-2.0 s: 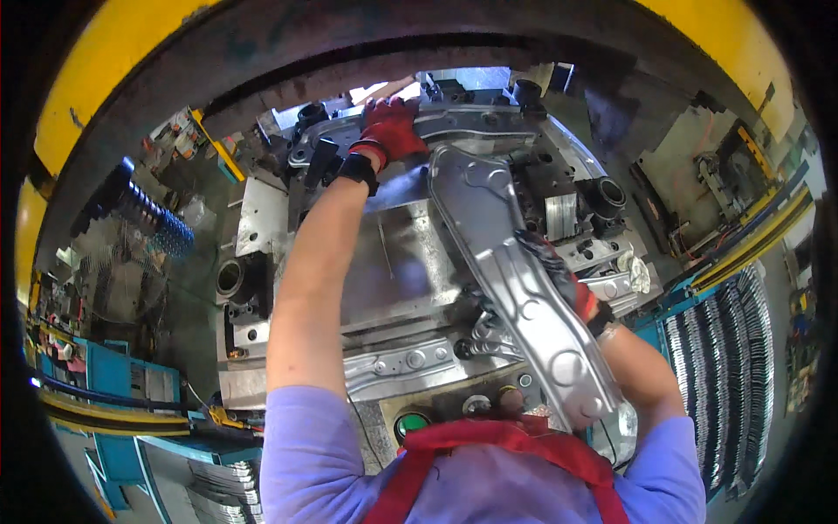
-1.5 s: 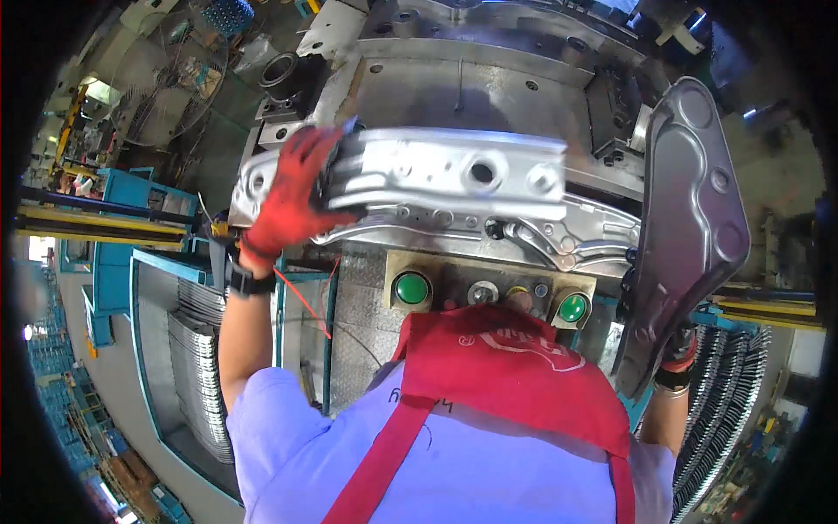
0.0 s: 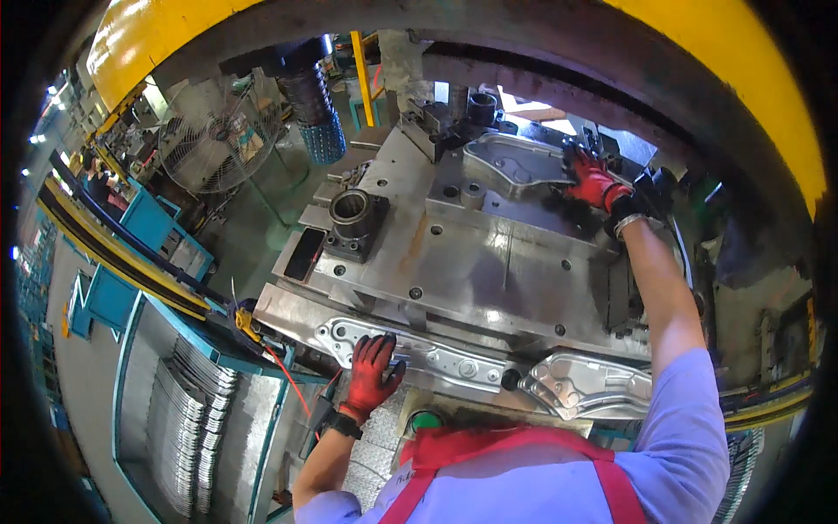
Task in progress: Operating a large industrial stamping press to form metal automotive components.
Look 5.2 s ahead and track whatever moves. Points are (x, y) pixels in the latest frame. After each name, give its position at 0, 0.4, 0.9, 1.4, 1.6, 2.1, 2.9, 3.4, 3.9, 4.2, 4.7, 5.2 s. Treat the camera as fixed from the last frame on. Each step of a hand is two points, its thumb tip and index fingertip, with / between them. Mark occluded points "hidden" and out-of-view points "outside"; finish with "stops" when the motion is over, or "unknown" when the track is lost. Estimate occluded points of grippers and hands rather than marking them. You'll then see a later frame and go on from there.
stamped silver metal bracket: (557, 166) (549, 165) (557, 173) (557, 173) (557, 173) (557, 173) (557, 173) (575, 174) (578, 183) (585, 141) (422, 345) (416, 346)
stamped silver metal bracket: (602, 386) (602, 386) (602, 386) (602, 386) (602, 386) (602, 386) (597, 379) (600, 390) (603, 414) (601, 414) (637, 406) (622, 260)
left hand: (401, 368)/(394, 342) (389, 400)/(380, 377) (398, 415)/(382, 397) (407, 423)/(401, 408) (411, 422)/(406, 406) (392, 418)/(381, 393) (507, 286)/(507, 243) (571, 198)/(561, 151) (570, 197)/(567, 157) (580, 174)/(572, 134) (396, 380)/(406, 316) (405, 368)/(410, 326)
right hand: (566, 194)/(569, 145) (566, 194)/(565, 148) (564, 343)/(574, 294) (552, 450)/(582, 440) (550, 448)/(583, 440) (547, 450)/(578, 441) (600, 400)/(614, 354) (602, 416)/(619, 366) (599, 453)/(627, 392) (597, 457)/(629, 398) (622, 459)/(660, 409) (630, 315)/(658, 241)

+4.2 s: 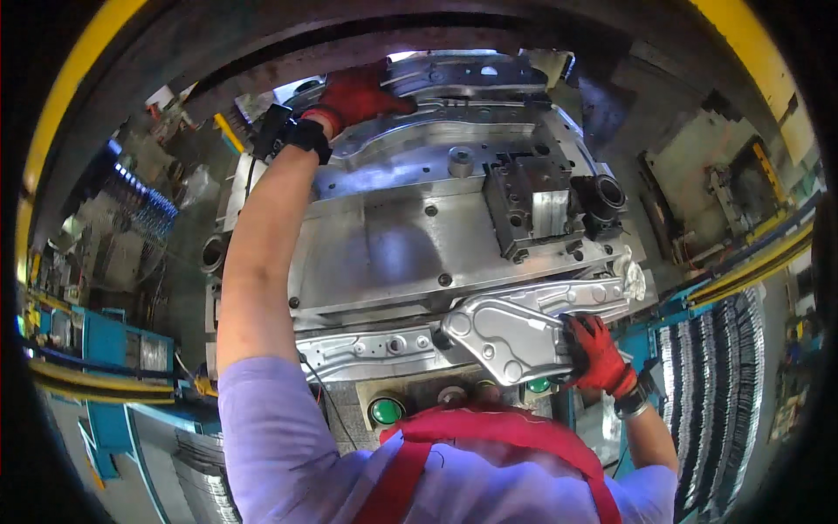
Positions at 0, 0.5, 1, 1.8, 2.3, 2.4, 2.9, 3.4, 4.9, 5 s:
stamped silver metal bracket: (419, 79) (338, 345) (350, 342) (345, 350) (356, 344) stops
stamped silver metal bracket: (547, 343) (581, 324) (478, 184) (397, 118) (410, 126) (410, 126) (410, 126) hidden (439, 119) (447, 107)
left hand: (409, 116)/(393, 80) (320, 387)/(295, 327) (344, 367)/(329, 327) (340, 371)/(319, 346) (330, 397)/(311, 385) (350, 398)/(334, 385) (380, 408)/(368, 393) (384, 408)/(372, 393) (448, 140)/(439, 102) (450, 130)/(444, 95)
right hand: (564, 387)/(571, 317) (592, 382)/(610, 319) (519, 237)/(513, 147) (426, 144)/(409, 97) (437, 248)/(420, 184) (497, 338)/(485, 292) (528, 379)/(556, 359) (530, 379)/(560, 357) (533, 383)/(549, 359) (534, 380)/(547, 361)

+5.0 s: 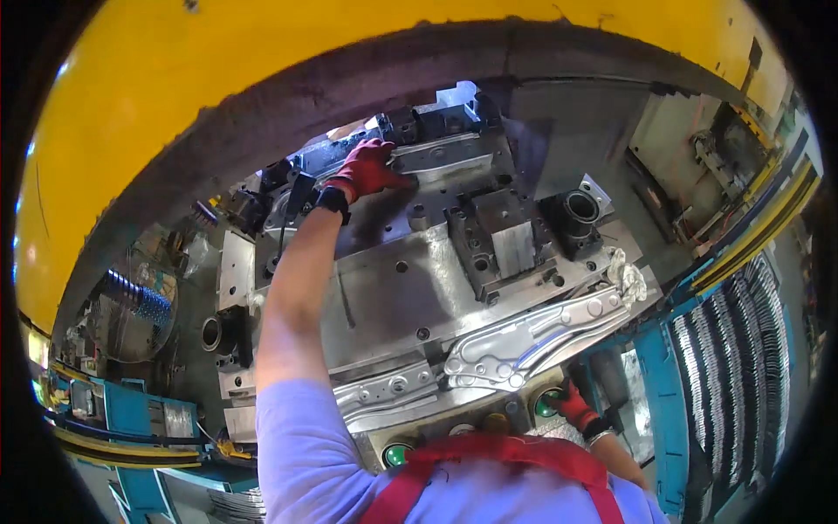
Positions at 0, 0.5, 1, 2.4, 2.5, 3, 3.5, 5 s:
stamped silver metal bracket: (399, 160) (385, 167) (391, 174) (366, 187) (366, 187) (366, 187) (388, 170) (320, 314)
stamped silver metal bracket: (534, 339) (534, 339) (532, 345) (514, 331) (511, 326) (491, 278) (474, 318) (576, 320)
left hand: (406, 184)/(394, 149) (392, 163)/(378, 126) (383, 197)/(367, 153) (312, 228)/(284, 199) (309, 238)/(280, 211) (344, 214)/(319, 183) (377, 195)/(358, 163) (319, 352)/(270, 298)
right hand: (544, 405)/(556, 383) (548, 402)/(553, 389) (558, 357)/(542, 307) (563, 379)/(532, 352) (544, 341)/(513, 344) (471, 296)/(453, 288) (495, 331)/(483, 327) (592, 396)/(570, 381)

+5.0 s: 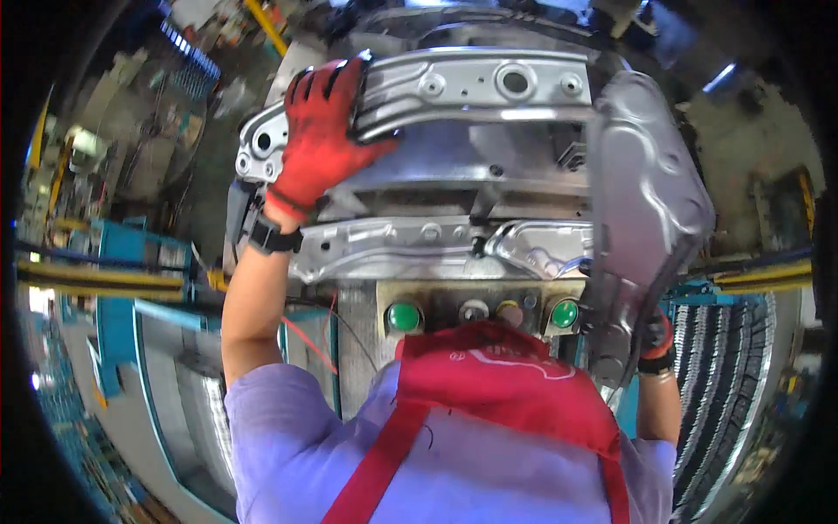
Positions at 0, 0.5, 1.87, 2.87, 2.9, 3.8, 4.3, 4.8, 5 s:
stamped silver metal bracket: (412, 98) (367, 237) (367, 236) (380, 238) stops
stamped silver metal bracket: (642, 223) (631, 204) (462, 24) (476, 30) stops
left hand: (390, 142)/(368, 60) (359, 258)/(350, 208) (355, 264)/(345, 242) (388, 317)/(379, 303) (396, 319)/(386, 304) (380, 321)/(360, 296) (390, 320)/(375, 300) (376, 321)/(361, 306) (355, 306)/(336, 288)
right hand: (630, 306)/(611, 285) (639, 304)/(640, 242) (491, 47)/(477, 4) (569, 266)/(580, 231) (577, 276)/(591, 247) (546, 317)/(581, 305) (568, 316)/(586, 288) (591, 278)/(599, 231) (585, 287)/(596, 243)

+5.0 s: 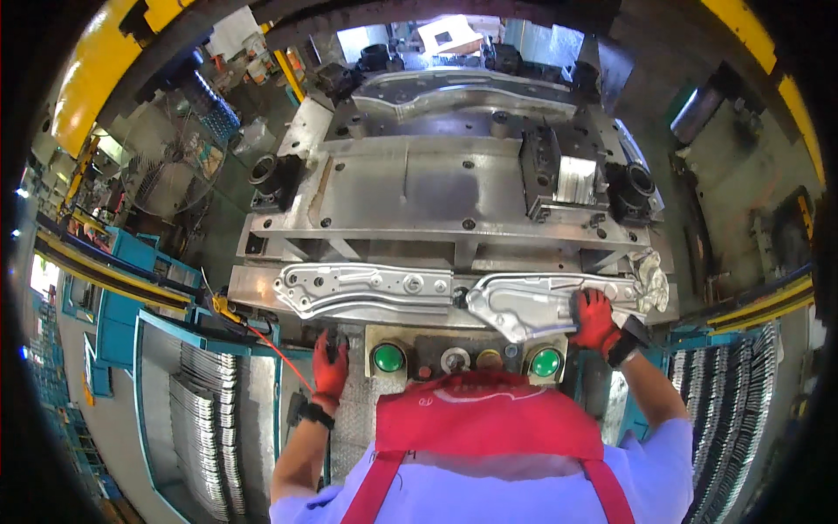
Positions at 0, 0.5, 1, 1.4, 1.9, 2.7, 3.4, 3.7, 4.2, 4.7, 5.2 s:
stamped silver metal bracket: (461, 89) (461, 89) (461, 89) (476, 85) (448, 73) (361, 282) (355, 286) (354, 284) (356, 283) (369, 285) (369, 285)
stamped silver metal bracket: (557, 303) (556, 297) (569, 229) (586, 184) (523, 222) (514, 158) (450, 85) (448, 84) (448, 86) (459, 92) (459, 92)
left hand: (345, 347)/(328, 330) (362, 318)/(354, 299) (400, 171)/(396, 132) (473, 107)/(468, 68) (453, 97)/(439, 52) (356, 301)/(354, 259) (347, 301)/(333, 270) (343, 303)/(329, 273) (339, 308)/(322, 282) (351, 350)/(348, 339) (384, 363)/(370, 345)
right hand: (569, 335)/(578, 291) (576, 319)/(583, 267) (583, 237)/(560, 204) (552, 201)/(538, 178) (547, 257)/(533, 233) (559, 234)/(584, 163) (478, 109)/(469, 65) (479, 106)/(464, 65) (472, 108)/(467, 65) (537, 300)/(544, 259) (535, 367)/(571, 357)

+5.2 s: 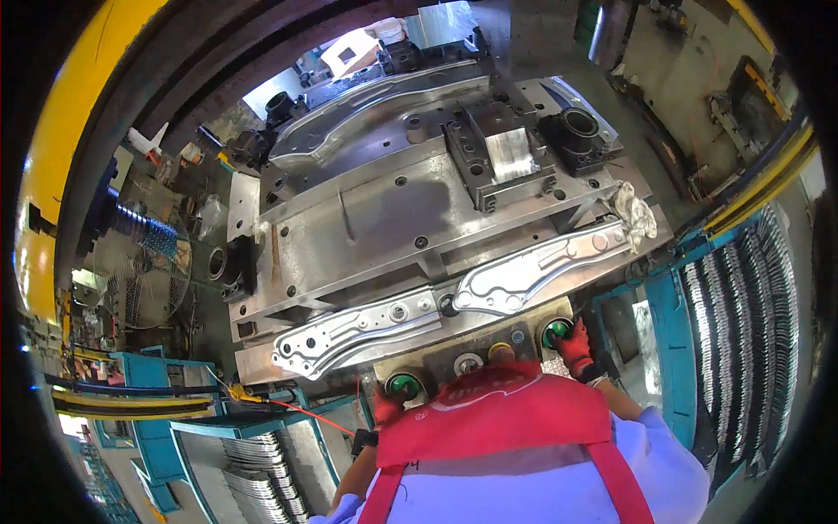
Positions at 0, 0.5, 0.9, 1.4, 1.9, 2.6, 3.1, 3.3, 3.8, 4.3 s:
stamped silver metal bracket: (373, 107) (373, 107) (373, 107) (373, 107) (373, 107) (383, 90) (314, 139) (308, 244) (357, 329) (356, 336)
stamped silver metal bracket: (541, 269) (541, 269) (541, 269) (539, 269) (498, 227) (476, 206) (479, 229) (536, 210) (538, 279) (513, 301)
left hand: (405, 390)/(387, 378) (406, 392)/(392, 380) (398, 390)/(382, 382) (398, 396)/(379, 387) (337, 297)/(312, 269) (385, 115)/(374, 73) (325, 166)/(285, 119) (299, 304)/(249, 253) (355, 350)/(339, 310) (355, 307)/(332, 287)
right hand: (550, 339)/(582, 317) (555, 340)/(581, 315) (559, 337)/(576, 309) (562, 279)/(549, 235) (535, 236)/(499, 211) (476, 212)/(461, 203) (542, 284)/(528, 273) (597, 304)/(572, 261) (590, 342)/(569, 311) (564, 360)/(550, 323)

